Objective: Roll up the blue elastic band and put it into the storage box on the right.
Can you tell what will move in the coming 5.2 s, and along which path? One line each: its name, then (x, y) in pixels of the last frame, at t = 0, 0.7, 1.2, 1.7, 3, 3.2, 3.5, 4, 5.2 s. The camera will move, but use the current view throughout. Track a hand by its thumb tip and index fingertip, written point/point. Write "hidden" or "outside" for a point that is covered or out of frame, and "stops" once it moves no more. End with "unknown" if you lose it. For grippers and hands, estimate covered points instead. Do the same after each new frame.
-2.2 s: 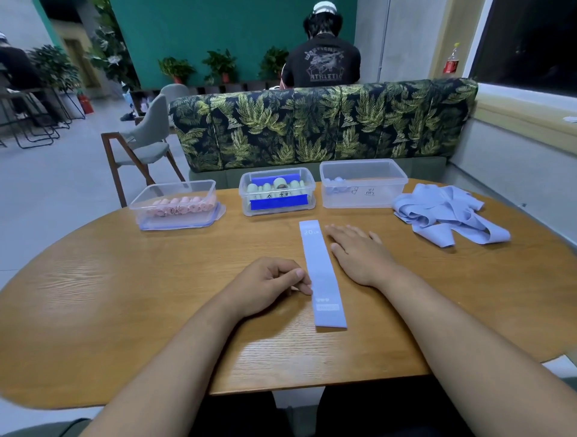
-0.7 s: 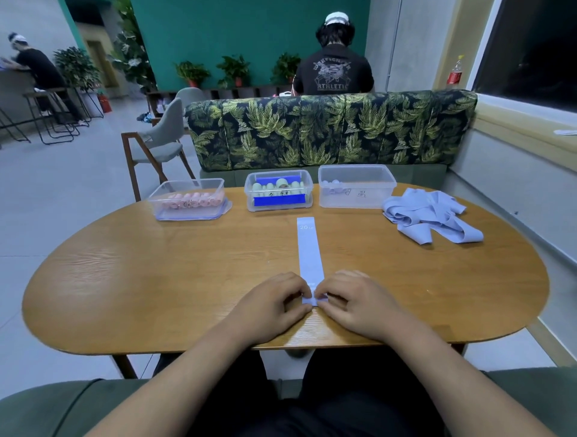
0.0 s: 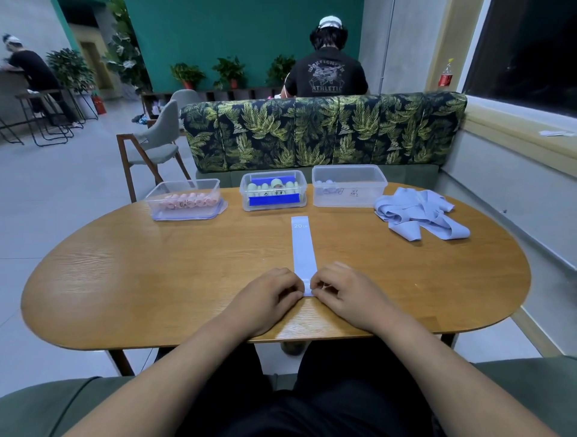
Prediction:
light blue elastic band: (304, 257) (304, 256) (303, 255) (302, 251) (302, 243) (301, 242) (300, 243) (300, 240) (300, 226)
left hand: (301, 293)/(301, 294) (302, 295)/(302, 294) (299, 292)/(304, 286) (296, 293)/(306, 283) (291, 260)/(300, 256) (292, 259)/(297, 257) (292, 257)/(295, 258) (293, 262)/(298, 258) (296, 248)/(295, 245)
right hand: (315, 290)/(315, 291) (318, 292)/(313, 292) (323, 292)/(307, 287) (321, 285)/(307, 274) (316, 268)/(307, 259) (312, 265)/(308, 262) (312, 266)/(308, 263) (311, 258)/(305, 258) (313, 247)/(313, 241)

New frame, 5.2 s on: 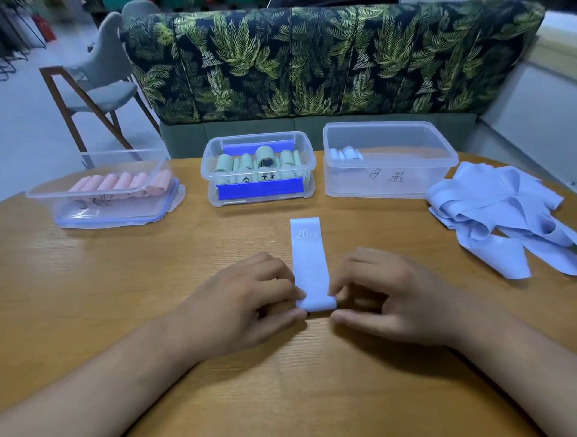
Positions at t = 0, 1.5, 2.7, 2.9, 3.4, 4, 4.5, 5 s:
light blue elastic band: (310, 268) (308, 250) (306, 234) (309, 231) (309, 220) (343, 234) (345, 237) (352, 231)
left hand: (303, 310)/(301, 296) (291, 281)/(299, 275) (290, 278)/(304, 245) (298, 260)/(302, 228) (303, 224)/(295, 210) (345, 238)/(332, 220) (359, 264)/(352, 210) (351, 249)/(350, 207)
right hand: (336, 310)/(336, 295) (335, 271)/(324, 256) (347, 261)/(319, 233) (362, 249)/(346, 207) (359, 249)/(342, 210) (349, 248)/(351, 228) (349, 239)/(326, 234) (365, 225)/(340, 223)

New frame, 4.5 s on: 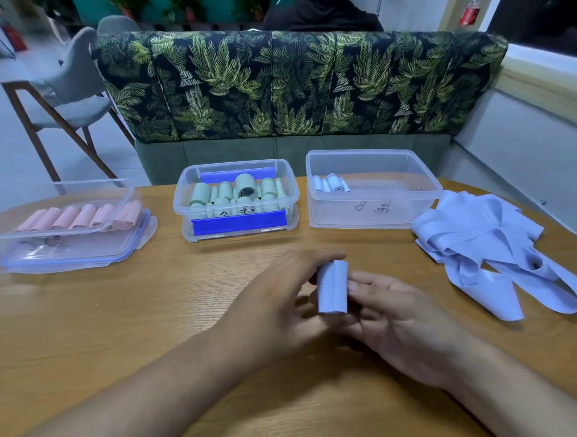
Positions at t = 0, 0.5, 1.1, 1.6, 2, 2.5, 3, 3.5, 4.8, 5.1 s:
light blue elastic band: (333, 287) (340, 276) (383, 245) (364, 166) (351, 182) stops
light blue elastic band: hidden hidden hidden hidden hidden hidden hidden (467, 219) (176, 380) outside
left hand: (350, 316)/(339, 254) (340, 295)/(337, 248) (384, 253)/(376, 210) (331, 227)/(330, 189) (330, 227)/(330, 189) (330, 228)/(331, 189) (359, 249)/(380, 229) (359, 278)/(381, 266) (119, 253)/(197, 244) (173, 266)/(225, 270)
right hand: (337, 289)/(312, 281) (354, 271)/(327, 267) (383, 249)/(384, 238) (365, 170)/(378, 174) (355, 180)/(365, 175) (358, 179)/(371, 183) (439, 205)/(432, 214) (481, 219)/(472, 217) (297, 232)/(291, 239) (335, 247)/(325, 223)

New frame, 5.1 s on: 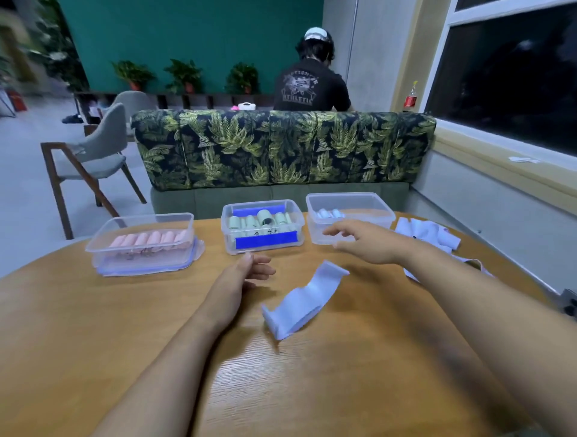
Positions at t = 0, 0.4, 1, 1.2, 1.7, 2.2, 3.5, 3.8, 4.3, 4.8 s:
light blue elastic band: (305, 300) (305, 300) (309, 307) (304, 299) (298, 340) (298, 340) (300, 344) (300, 342) (298, 337) (298, 333)
left hand: (247, 253)/(269, 260) (276, 277)/(283, 279) (288, 340)/(290, 297) (273, 328)/(283, 295) (261, 298)/(264, 296) (272, 344)/(275, 335) (313, 429)/(309, 419) (310, 422)/(309, 412) (303, 411)/(304, 390) (303, 413)/(313, 389)
right hand: (334, 245)/(326, 233) (340, 273)/(330, 261) (352, 270)/(333, 255) (336, 274)/(323, 268) (335, 348)/(325, 353) (340, 391)/(332, 387) (332, 420)/(330, 416) (332, 413)/(330, 410) (334, 410)/(319, 404) (334, 401)/(315, 383)

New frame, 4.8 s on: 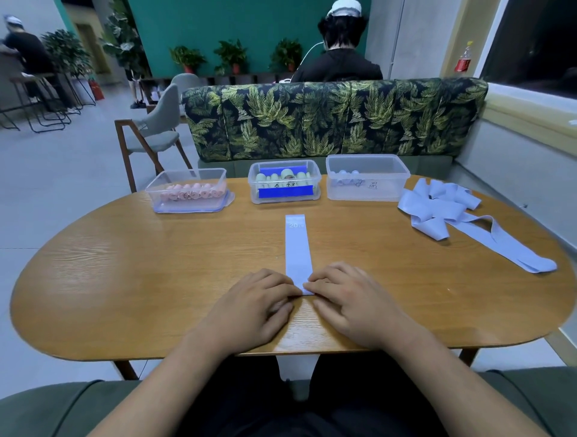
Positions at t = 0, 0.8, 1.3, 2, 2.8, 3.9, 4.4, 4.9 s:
light blue elastic band: (298, 255) (297, 249) (297, 249) (296, 249) (296, 245) (295, 238) (296, 235) (297, 234)
left hand: (291, 303)/(302, 290) (291, 259)/(274, 270) (293, 263)/(280, 271) (287, 267)/(293, 261) (285, 275)/(291, 272) (277, 261)/(294, 258) (267, 223)/(283, 220) (283, 237)/(292, 232)
right hand: (317, 300)/(305, 288) (311, 283)/(302, 278) (311, 281)/(302, 278) (309, 278)/(300, 271) (324, 279)/(306, 274) (321, 275)/(304, 264) (321, 238)/(304, 245) (318, 239)/(302, 241)

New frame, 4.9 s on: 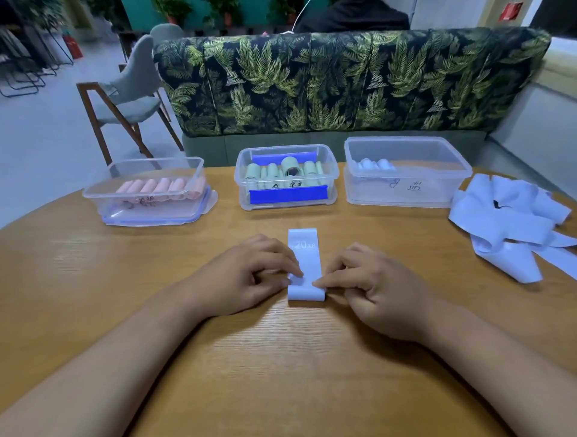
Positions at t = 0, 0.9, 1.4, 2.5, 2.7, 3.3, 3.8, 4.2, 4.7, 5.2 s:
light blue elastic band: (306, 266) (303, 255) (302, 247) (297, 230) (299, 227) (304, 212) (301, 230) (304, 230) (338, 197) (372, 171)
left hand: (286, 278)/(300, 271) (292, 282)/(297, 273) (288, 274)/(294, 259) (286, 253)/(294, 234) (291, 242)/(292, 225) (307, 228)/(295, 195) (319, 249)/(312, 208) (313, 241)/(310, 210) (341, 209)/(341, 176) (361, 190)/(359, 156)
right hand: (341, 286)/(316, 286) (348, 278)/(323, 283) (353, 278)/(316, 254) (329, 265)/(302, 227) (314, 238)/(299, 212) (310, 224)/(300, 214) (306, 228)/(289, 234) (306, 228)/(292, 231) (333, 199)/(327, 197) (371, 173)/(366, 172)

